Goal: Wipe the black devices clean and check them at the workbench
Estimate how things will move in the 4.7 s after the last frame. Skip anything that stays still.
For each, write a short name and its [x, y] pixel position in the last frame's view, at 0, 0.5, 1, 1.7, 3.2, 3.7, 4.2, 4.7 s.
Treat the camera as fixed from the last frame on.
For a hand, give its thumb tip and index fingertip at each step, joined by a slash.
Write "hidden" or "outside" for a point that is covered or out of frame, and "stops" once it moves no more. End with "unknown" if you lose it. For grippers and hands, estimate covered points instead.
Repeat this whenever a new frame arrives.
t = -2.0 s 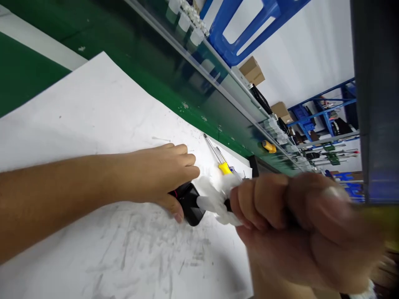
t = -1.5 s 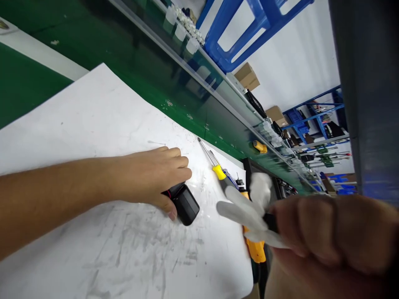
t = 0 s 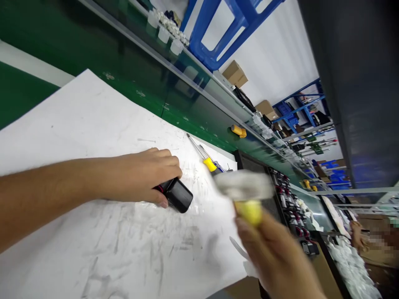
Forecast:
black handheld fan with pink ring: [175, 193] [171, 197] [174, 201] [187, 163] [190, 163] [191, 163] [191, 171] [187, 176]
hammer wrapped in white gloves and yellow tape: [254, 226] [245, 230] [239, 213] [214, 187] stops
left hand: [165, 203]/[173, 185] [163, 210]/[169, 181] [162, 218]/[177, 183] [189, 146]/[179, 146] [199, 161]/[190, 162] [192, 152]/[186, 152] [148, 137]/[141, 148] [173, 187]/[189, 160]
right hand: [233, 220]/[234, 232] [227, 217]/[225, 226] [218, 201]/[220, 217] [192, 183]/[196, 151] [205, 166]/[191, 161] [210, 162]/[193, 159] [214, 171]/[196, 162] [199, 177]/[196, 161]

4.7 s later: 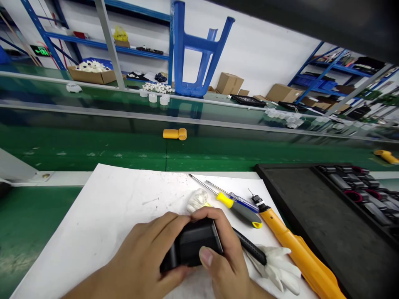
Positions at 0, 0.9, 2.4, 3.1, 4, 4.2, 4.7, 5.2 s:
black handheld fan with pink ring: [190, 245] [196, 257] [188, 238] [185, 232] [183, 226] [177, 233] [182, 242] [181, 247]
left hand: [181, 259]/[189, 221] [195, 273]/[201, 245] [179, 241]/[184, 217] [176, 235]/[181, 212] [183, 261]/[175, 188] [187, 259]/[177, 194] [186, 263]/[183, 204] [194, 265]/[183, 208]
right hand: [201, 245]/[196, 221] [218, 222]/[197, 238] [194, 234]/[191, 220] [197, 231]/[189, 213] [187, 235]/[192, 240] [182, 255]/[181, 239] [178, 261]/[176, 231] [178, 260]/[174, 241]

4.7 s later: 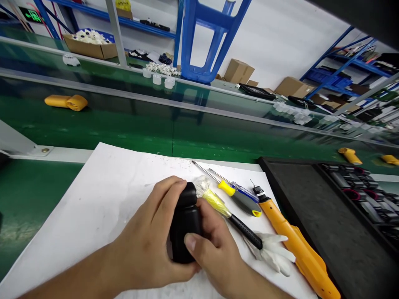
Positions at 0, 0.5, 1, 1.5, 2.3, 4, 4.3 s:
black handheld fan with pink ring: [186, 223] [185, 227] [186, 222] [186, 222] [185, 227] [191, 238] [190, 237]
left hand: [188, 241]/[189, 186] [195, 244]/[190, 190] [190, 243]/[187, 187] [192, 246]/[188, 186] [174, 240]/[192, 194] [192, 247]/[194, 195] [195, 246]/[195, 195]
right hand: [181, 239]/[180, 212] [184, 238]/[177, 221] [178, 248]/[175, 218] [177, 246]/[175, 218] [185, 243]/[186, 231] [203, 245]/[213, 251] unknown

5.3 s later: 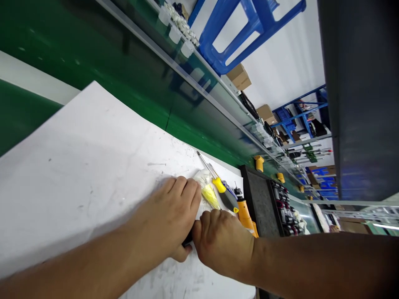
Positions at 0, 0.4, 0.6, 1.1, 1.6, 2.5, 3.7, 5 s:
black handheld fan with pink ring: [189, 233] [184, 222] [182, 217] [180, 204] [183, 207] [182, 217] hidden hidden
left hand: [188, 233]/[192, 196] [181, 230]/[195, 187] [175, 236]/[192, 185] [160, 204]/[188, 179] [175, 209]/[191, 180] [183, 230]/[197, 183] unknown
right hand: [196, 229]/[202, 236] [198, 232]/[198, 230] [196, 232]/[194, 223] [180, 223]/[187, 220] [178, 226]/[193, 224] [176, 210]/[182, 211] [218, 214]/[214, 198] unknown

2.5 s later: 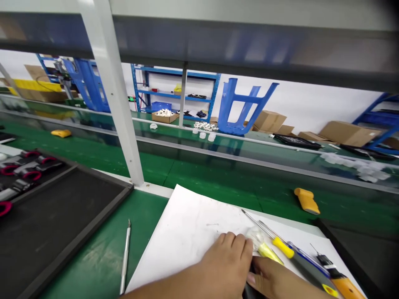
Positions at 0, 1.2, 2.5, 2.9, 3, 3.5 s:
black handheld fan with pink ring: [249, 282] hidden hidden hidden [243, 272] [245, 277]
right hand: [241, 271]/[250, 279] [264, 261]/[261, 250] unknown

